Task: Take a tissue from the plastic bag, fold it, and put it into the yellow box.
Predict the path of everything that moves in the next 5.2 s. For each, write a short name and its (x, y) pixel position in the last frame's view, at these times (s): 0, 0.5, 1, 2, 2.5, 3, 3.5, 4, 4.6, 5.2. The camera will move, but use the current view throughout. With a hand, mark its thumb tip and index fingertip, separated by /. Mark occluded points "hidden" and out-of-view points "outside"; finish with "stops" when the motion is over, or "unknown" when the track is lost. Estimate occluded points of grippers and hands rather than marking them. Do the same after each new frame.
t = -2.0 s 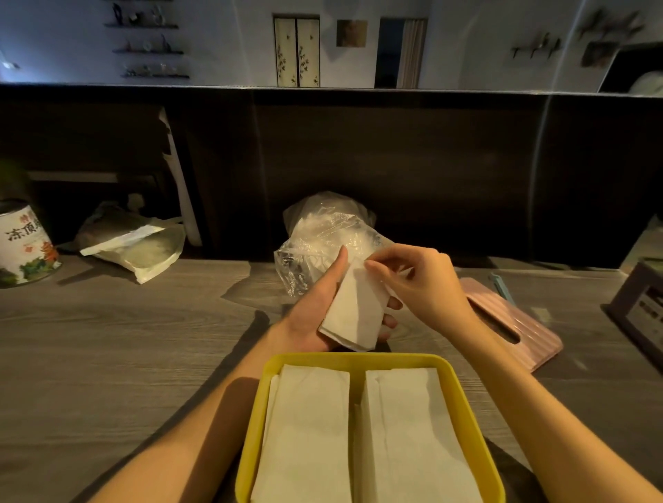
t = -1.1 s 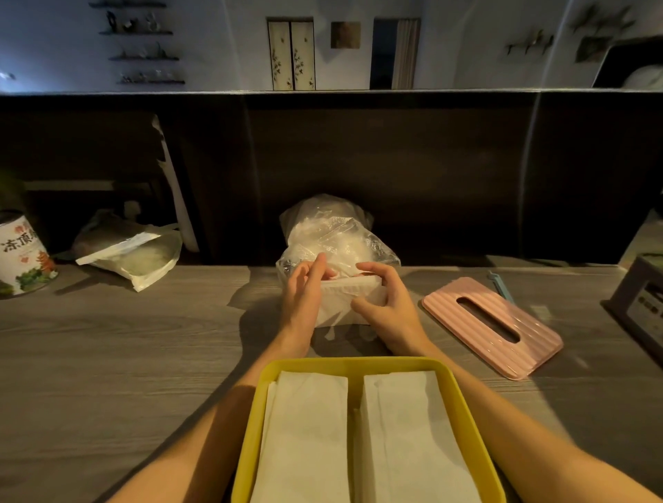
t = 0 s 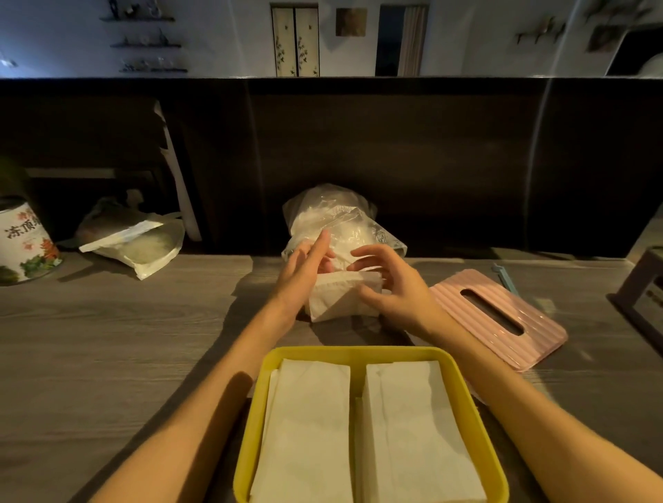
small stack of white tissues: (344, 296) (345, 291) (342, 308) (310, 414) (310, 423) stops
thick stack of white tissues: hidden hidden hidden hidden hidden hidden (371, 257) (362, 288) (352, 290) (357, 293)
left hand: (329, 235)/(337, 257) (340, 293)/(339, 275) (332, 290)/(326, 261) (300, 454)/(277, 369) (297, 280)/(307, 262) (322, 258)/(313, 222) (316, 240)/(305, 228) (348, 283)/(340, 269) (335, 262)/(329, 256) (336, 259)/(336, 256)
right hand: (353, 287)/(356, 253) (365, 292)/(364, 278) (364, 268)/(369, 259) (316, 367)/(331, 310) (363, 288)/(366, 248) (351, 273)/(347, 241) (389, 241)/(384, 241) (374, 280)/(371, 245) (363, 295)/(352, 253) (361, 301)/(364, 274)

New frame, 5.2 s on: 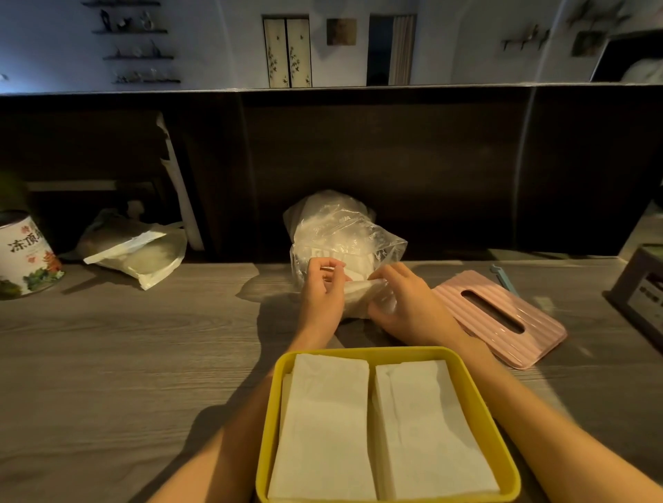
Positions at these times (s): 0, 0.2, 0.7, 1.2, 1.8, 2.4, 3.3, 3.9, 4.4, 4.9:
thick stack of white tissues: (360, 297) (364, 296) (354, 298) (352, 299) (322, 288) (293, 269) (340, 292) (344, 299) (296, 280) (290, 276)
left hand: (339, 264)/(339, 262) (336, 256)/(344, 268) (338, 252)/(349, 266) (358, 302)/(347, 284) (331, 281)/(344, 269) (301, 263)/(302, 234) (331, 259)/(346, 264) (350, 261)/(374, 278) (274, 242)/(307, 258) (263, 244)/(298, 254)
right hand: (365, 305)/(367, 278) (364, 296)/(375, 271) (349, 308)/(362, 258) (373, 284)/(369, 264) (382, 273)/(372, 259) (331, 282)/(343, 247) (359, 260)/(356, 253) (371, 271)/(362, 249) (340, 291)/(351, 256) (321, 275)/(345, 239)

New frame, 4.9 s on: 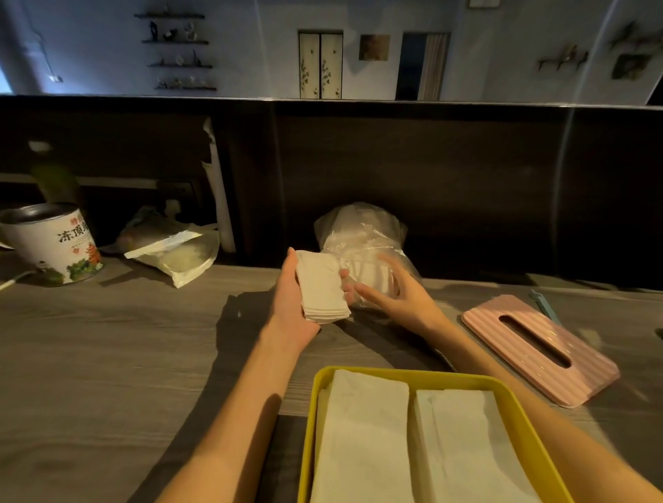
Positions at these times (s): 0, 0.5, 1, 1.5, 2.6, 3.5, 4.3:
thick stack of white tissues: (322, 286) (322, 288) (331, 289) (352, 324) (372, 324) (381, 319) (387, 335)
loose bunch of white tissues: hidden (371, 284) (393, 261) (384, 275) (401, 258) (428, 254) (399, 292)
left hand: (298, 252)/(332, 264) (300, 252)/(331, 268) (318, 250)/(341, 261) (335, 250)/(376, 261) (388, 292)/(394, 283) (397, 310)/(412, 312) (370, 268)/(407, 290)
right hand: (354, 288)/(379, 253) (372, 297)/(369, 270) (409, 252)/(400, 248) (398, 257)/(391, 260) (423, 241)/(404, 242) (426, 251)/(425, 245) (391, 281)/(399, 255)

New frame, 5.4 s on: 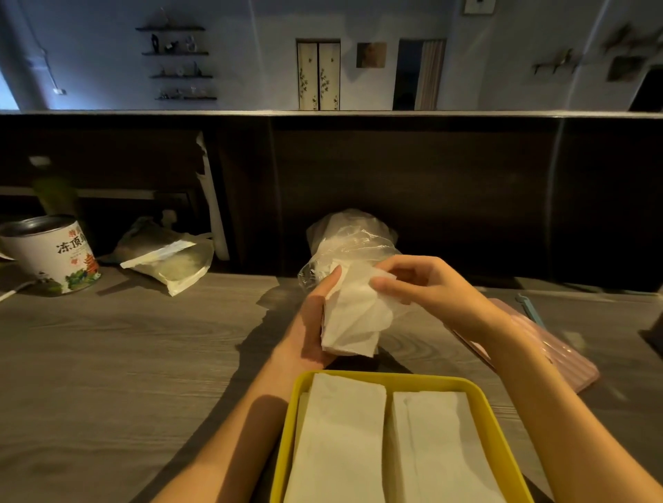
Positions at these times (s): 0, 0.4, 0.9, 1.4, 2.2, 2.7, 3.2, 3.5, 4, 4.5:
thick stack of white tissues: (366, 330) (364, 327) (362, 339) (356, 342) (362, 328) (360, 327) (357, 339) (356, 334) (364, 324) (361, 323)
loose bunch of white tissues: (368, 296) (371, 288) (380, 279) (389, 270) (372, 285) (374, 296) (389, 271) (385, 282) hidden hidden
right hand: (378, 283)/(368, 283) (379, 268)/(378, 260) (394, 259)/(389, 259) (404, 251)/(407, 235) (365, 287)/(366, 271) (376, 274)/(367, 277) (418, 236)/(411, 234) (403, 241)/(386, 244) (367, 287)/(371, 279) (368, 272)/(377, 263)

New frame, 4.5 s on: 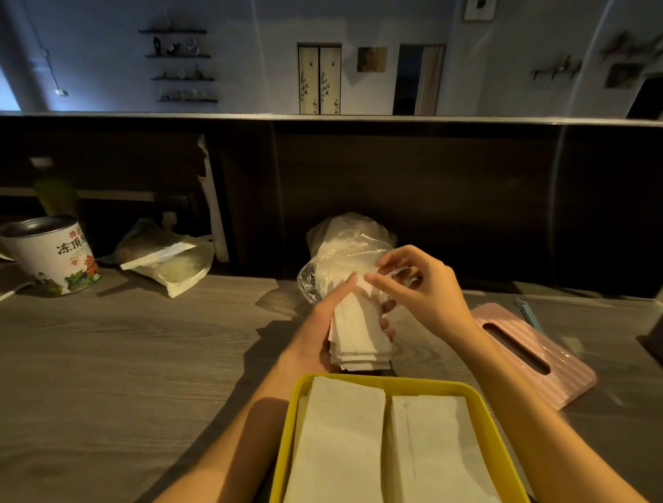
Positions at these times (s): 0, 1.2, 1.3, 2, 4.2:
thick stack of white tissues: (360, 327) (314, 306) (314, 305) (370, 328) (360, 322)
left hand: (353, 280)/(381, 303) (297, 266)/(317, 283) (299, 262)/(326, 274) (343, 266)/(385, 290) (344, 268)/(381, 289)
right hand: (368, 276)/(377, 267) (372, 274)/(364, 269) (386, 255)/(378, 255) (359, 281)/(357, 271) (365, 291)/(364, 274)

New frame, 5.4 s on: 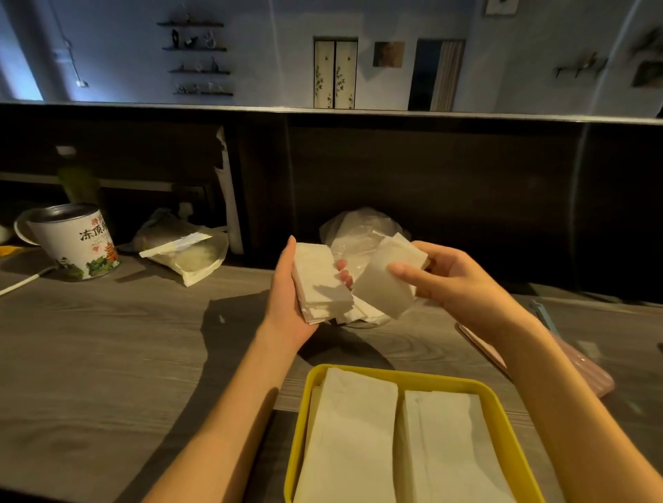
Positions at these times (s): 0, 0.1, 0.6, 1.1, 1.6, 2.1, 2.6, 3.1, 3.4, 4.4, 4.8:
thick stack of white tissues: (321, 283) (331, 286) (375, 313) (374, 324) (401, 315) (401, 319) (398, 323) (396, 324) (393, 327) (467, 425) (470, 431)
left hand: (300, 240)/(330, 251) (306, 241)/(337, 250) (353, 258)/(384, 276) (396, 297)/(405, 305) (401, 309)/(390, 290) (389, 285)/(387, 287) (376, 287)/(377, 289) (406, 336)/(391, 298) (392, 328)/(385, 303) (484, 454)/(427, 357) (482, 467)/(430, 373)
right hand: (394, 268)/(384, 261) (395, 275)/(383, 267) (373, 283)/(381, 281) (385, 305)/(381, 283) (410, 329)/(417, 291) (402, 323)/(410, 279) (400, 322)/(411, 280) (407, 339)/(409, 282) (414, 346)/(409, 307) (465, 363)/(462, 330) (449, 379)/(467, 311)

